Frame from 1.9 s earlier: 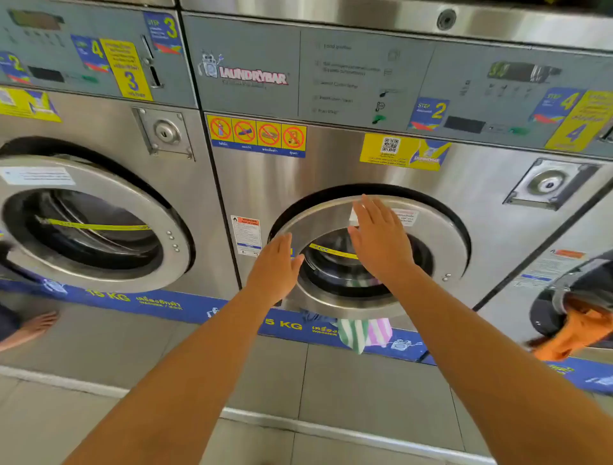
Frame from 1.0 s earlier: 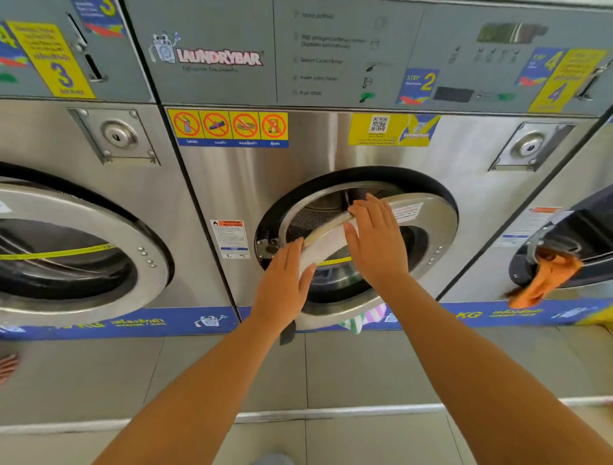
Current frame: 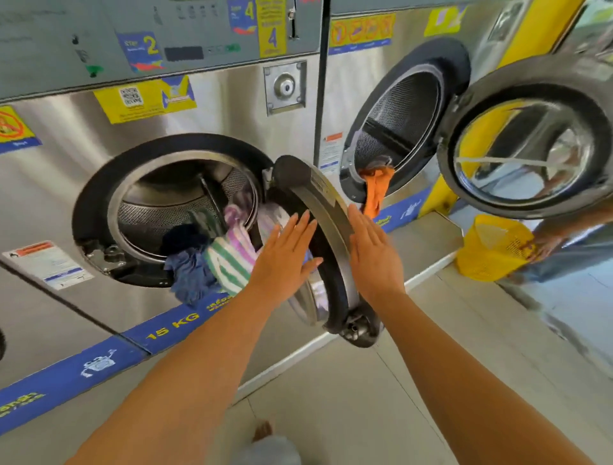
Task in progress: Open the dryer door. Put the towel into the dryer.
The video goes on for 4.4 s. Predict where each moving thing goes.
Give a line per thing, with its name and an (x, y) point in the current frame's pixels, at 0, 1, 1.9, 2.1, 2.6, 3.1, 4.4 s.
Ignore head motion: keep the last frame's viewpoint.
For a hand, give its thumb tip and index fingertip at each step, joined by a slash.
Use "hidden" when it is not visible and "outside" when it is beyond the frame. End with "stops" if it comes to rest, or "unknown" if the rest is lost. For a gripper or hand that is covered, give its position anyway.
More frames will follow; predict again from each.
round steel dryer door with glass window: (316, 251) (344, 213) (367, 239) stops
green and white striped towel: (226, 261) (226, 261) (226, 261) (226, 261) (226, 261) (220, 256) (218, 251)
dark blue cloth: (190, 268) (190, 268) (190, 268) (190, 268) (190, 268) (183, 235) (167, 222)
left hand: (321, 258)/(310, 223) (364, 222)/(365, 187) (241, 277)/(230, 257) (213, 277)/(201, 261) (207, 269)/(195, 251) (196, 277)/(196, 255) (216, 239)/(198, 223)
right hand: (356, 239)/(353, 206) (400, 214)/(426, 183) (284, 265)/(285, 240) (253, 266)/(251, 245) (221, 254)/(218, 238) (219, 256)/(217, 241) (225, 254)/(221, 231)

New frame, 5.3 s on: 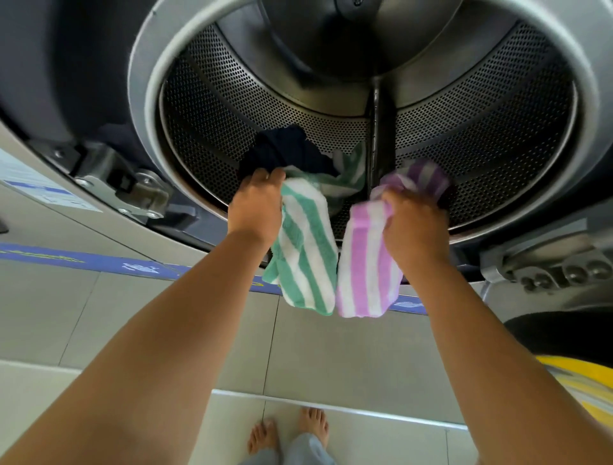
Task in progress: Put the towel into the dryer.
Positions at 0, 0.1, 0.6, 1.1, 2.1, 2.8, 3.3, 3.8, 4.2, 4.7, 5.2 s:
green and white striped towel: (306, 235) (309, 238) (308, 240) (321, 230) (333, 170) (351, 170) (333, 168) (305, 174) (328, 179) stops
pink and white striped towel: (378, 244) (388, 234) (382, 216) (408, 174) (408, 174) (408, 174) (408, 174) (408, 174) (422, 178) (420, 162) (419, 167)
dark blue cloth: (285, 153) (285, 153) (285, 153) (285, 153) (278, 156) (290, 166) (265, 150) (239, 133) (253, 147) (256, 157) (256, 157)
left hand: (276, 196)/(278, 174) (282, 197)/(278, 176) (291, 196)/(281, 184) (305, 176)/(298, 168) (294, 189)/(284, 159) (292, 194)/(287, 167) unknown
right hand: (403, 214)/(390, 200) (434, 172)/(427, 148) (350, 243)/(377, 224) (326, 206)/(340, 141) (327, 212)/(319, 178) (338, 188)/(347, 166) (319, 188)/(329, 161) (315, 180)/(320, 150) (386, 178)/(409, 156) (387, 192)/(394, 158) (375, 214)/(384, 183)

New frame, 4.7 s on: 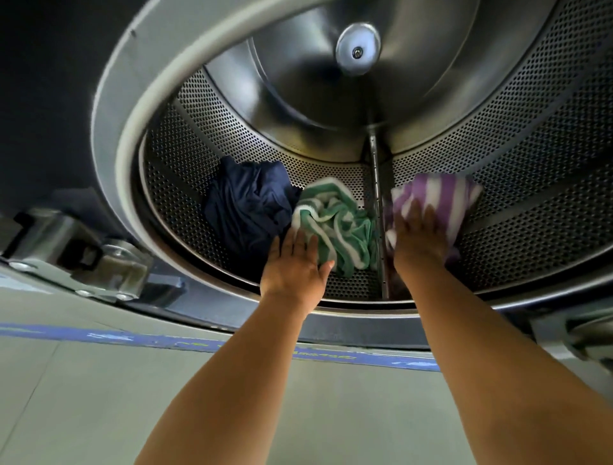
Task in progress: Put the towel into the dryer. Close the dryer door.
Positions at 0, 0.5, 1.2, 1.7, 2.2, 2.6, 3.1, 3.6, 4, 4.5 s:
round steel dryer door with glass window: outside outside outside outside (596, 360) (544, 339) (431, 349) (375, 307) (349, 284) (352, 229)
left hand: (330, 257)/(314, 231) (322, 306)/(305, 273) outside unknown
right hand: (397, 242)/(401, 206) (393, 272)/(398, 235) outside unknown

